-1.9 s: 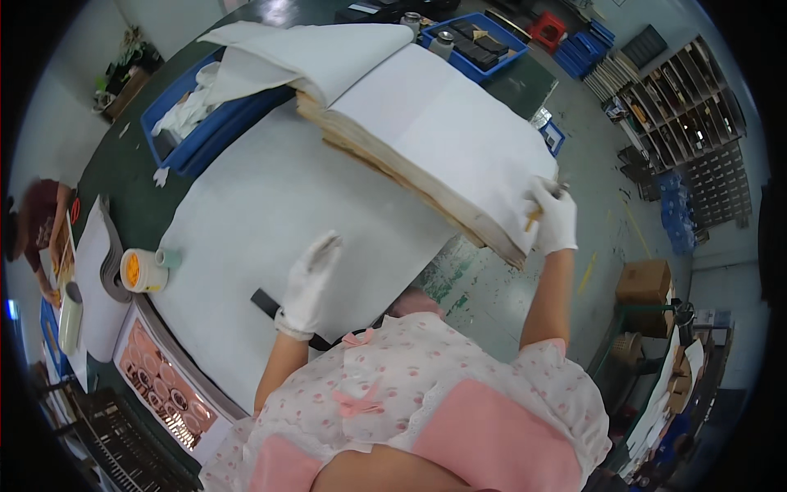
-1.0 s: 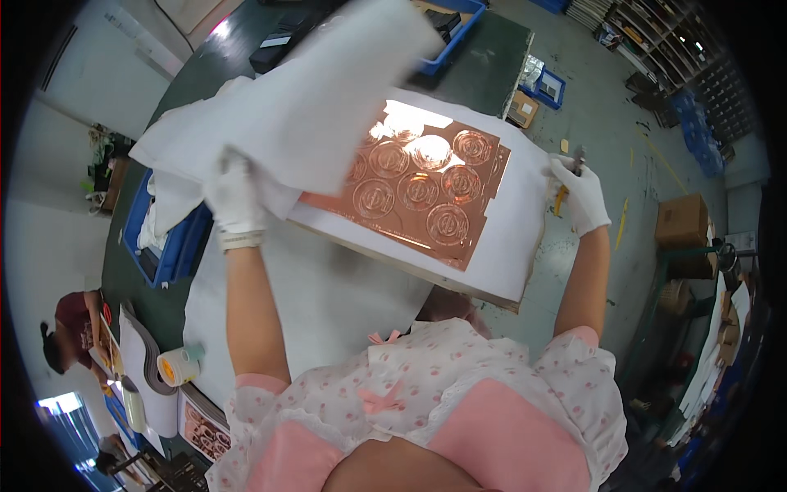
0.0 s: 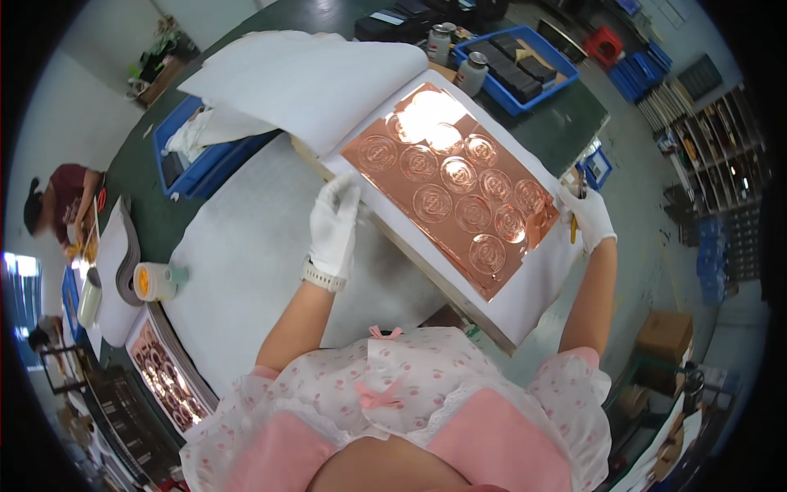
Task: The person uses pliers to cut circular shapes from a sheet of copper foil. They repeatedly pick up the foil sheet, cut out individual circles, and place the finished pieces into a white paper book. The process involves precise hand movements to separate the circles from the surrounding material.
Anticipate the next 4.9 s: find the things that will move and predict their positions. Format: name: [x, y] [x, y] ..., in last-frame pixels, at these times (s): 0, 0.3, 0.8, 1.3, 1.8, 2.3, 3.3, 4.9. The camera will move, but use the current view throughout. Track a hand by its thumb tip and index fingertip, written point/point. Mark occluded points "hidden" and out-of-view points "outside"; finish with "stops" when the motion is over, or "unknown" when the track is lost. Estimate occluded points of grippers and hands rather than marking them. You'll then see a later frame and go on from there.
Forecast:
yellow-handled cutting pliers: [577, 207] [573, 201] [571, 196] [586, 203] [557, 177] [552, 181] [483, 282] [212, 273]
copper foil sheet with embossed round emblems: [453, 187] [452, 185] [455, 181] [448, 182] [431, 186] [435, 192] [292, 251] [257, 323]
left hand: [354, 187]/[348, 176] [353, 164]/[339, 149] [374, 144]/[365, 142] [354, 128]/[347, 126] [326, 171]/[323, 180] [340, 192]/[332, 183] [215, 297]/[224, 262] [199, 312]/[209, 295]
right hand: [562, 191]/[561, 195] [559, 185]/[555, 187] [555, 185]/[553, 188] [571, 191]/[568, 191] [536, 178]/[537, 177] [530, 195]/[542, 197] [446, 300]/[452, 297] [214, 265]/[210, 261]

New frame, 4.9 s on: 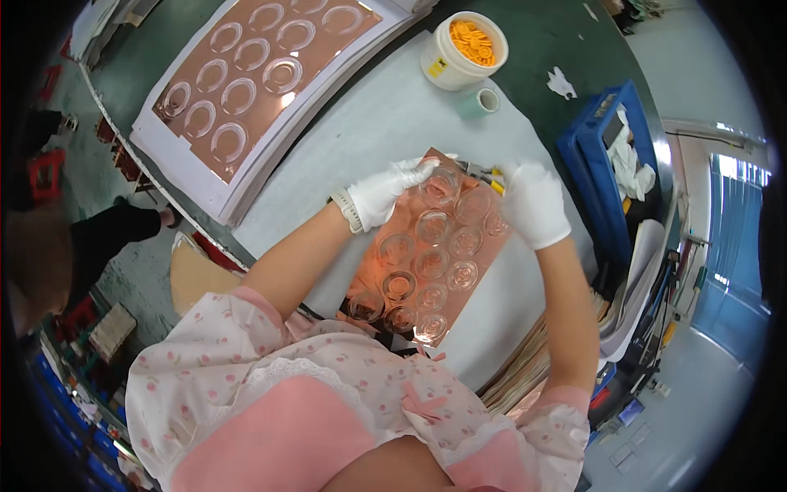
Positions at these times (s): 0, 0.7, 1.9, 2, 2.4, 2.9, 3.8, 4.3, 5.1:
yellow-handled cutting pliers: [484, 175] [462, 147] [465, 150] [464, 145] [566, 162] [522, 242] [447, 364] [390, 343] [387, 331]
copper foil sheet with embossed round emblems: [427, 252] [427, 247] [427, 248] [428, 248] [437, 249] [441, 253] [427, 246] [445, 242] [450, 236]
left hand: [434, 160]/[452, 165] [438, 175]/[448, 177] [442, 176]/[456, 176] [442, 176]/[456, 175] [438, 173]/[452, 171] [423, 164]/[433, 158] [361, 289]/[367, 288] [377, 306]/[390, 279] [360, 294]/[391, 284]
right hand: [501, 187]/[504, 178] [489, 140]/[493, 135] [490, 136]/[494, 135] [486, 130]/[492, 129] [540, 164]/[547, 179] [507, 245]/[509, 256] [436, 358]/[428, 357] [371, 357]/[384, 351] [365, 338]/[383, 344]

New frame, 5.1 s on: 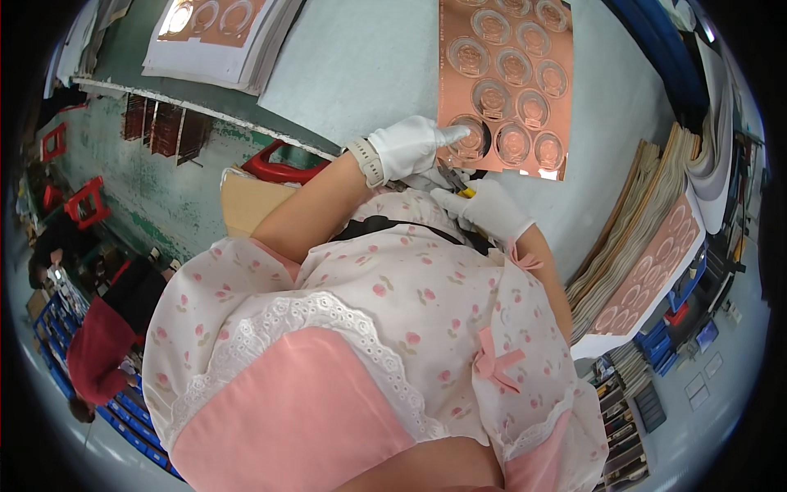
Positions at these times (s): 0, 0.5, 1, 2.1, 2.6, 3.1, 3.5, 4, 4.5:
yellow-handled cutting pliers: [462, 188] [473, 191] [469, 189] [461, 190] [473, 192] [526, 215] [482, 179] [451, 162] [438, 165]
left hand: [423, 156]/[457, 138] [429, 164]/[452, 139] [425, 159]/[459, 138] [447, 155]/[442, 170] [427, 128]/[436, 152] [427, 145]/[413, 155] [406, 125]/[370, 130] stops
right hand: [436, 197]/[460, 209] [448, 205]/[470, 213] [442, 198]/[469, 206] [442, 196]/[466, 205] [448, 203]/[471, 216] [506, 210]/[503, 219] [467, 175]/[471, 164] [438, 172]/[442, 157] [438, 178]/[426, 161]

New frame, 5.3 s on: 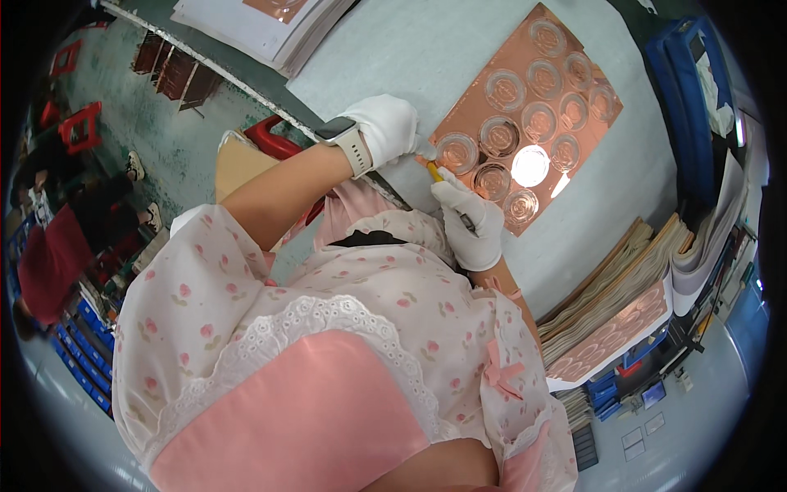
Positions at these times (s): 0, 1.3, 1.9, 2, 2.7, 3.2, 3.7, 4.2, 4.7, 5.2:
yellow-handled cutting pliers: [450, 194] [446, 197] [439, 191] [437, 191] [519, 298] [537, 290] [553, 301] [534, 272] stops
copper foil sheet with embossed round emblems: [532, 121] [533, 121] [533, 124] [533, 126] [531, 123] [527, 121] [524, 131] [541, 145] stops
left hand: [414, 146]/[399, 144] [431, 158]/[396, 150] [428, 155]/[397, 151] [425, 153]/[398, 151] [451, 152]/[439, 124] [472, 132]/[453, 79] [453, 158]/[455, 142] [482, 146]/[490, 154] stops
right hand: [444, 208]/[437, 189] [442, 210]/[438, 190] [430, 205]/[426, 182] [427, 199]/[423, 182] [503, 291]/[496, 271] [520, 293]/[525, 277] [550, 294]/[546, 286] [525, 267]/[519, 260] stops

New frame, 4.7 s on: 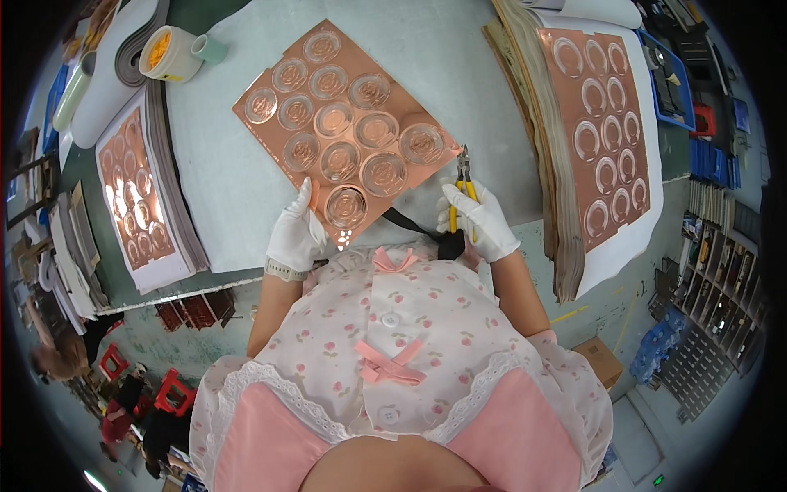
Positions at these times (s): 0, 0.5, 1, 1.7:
yellow-handled cutting pliers: [464, 182] [464, 183] [463, 181] [470, 109]
copper foil sheet with embossed round emblems: [337, 123] [337, 123] [340, 123] [361, 130]
left hand: [303, 183]/[321, 175] [304, 181]/[325, 171] [307, 183]/[333, 176] [372, 104]/[378, 63]
right hand: [447, 189]/[444, 187] [448, 190]/[446, 189] [449, 181]/[447, 192] [459, 119]/[470, 105]

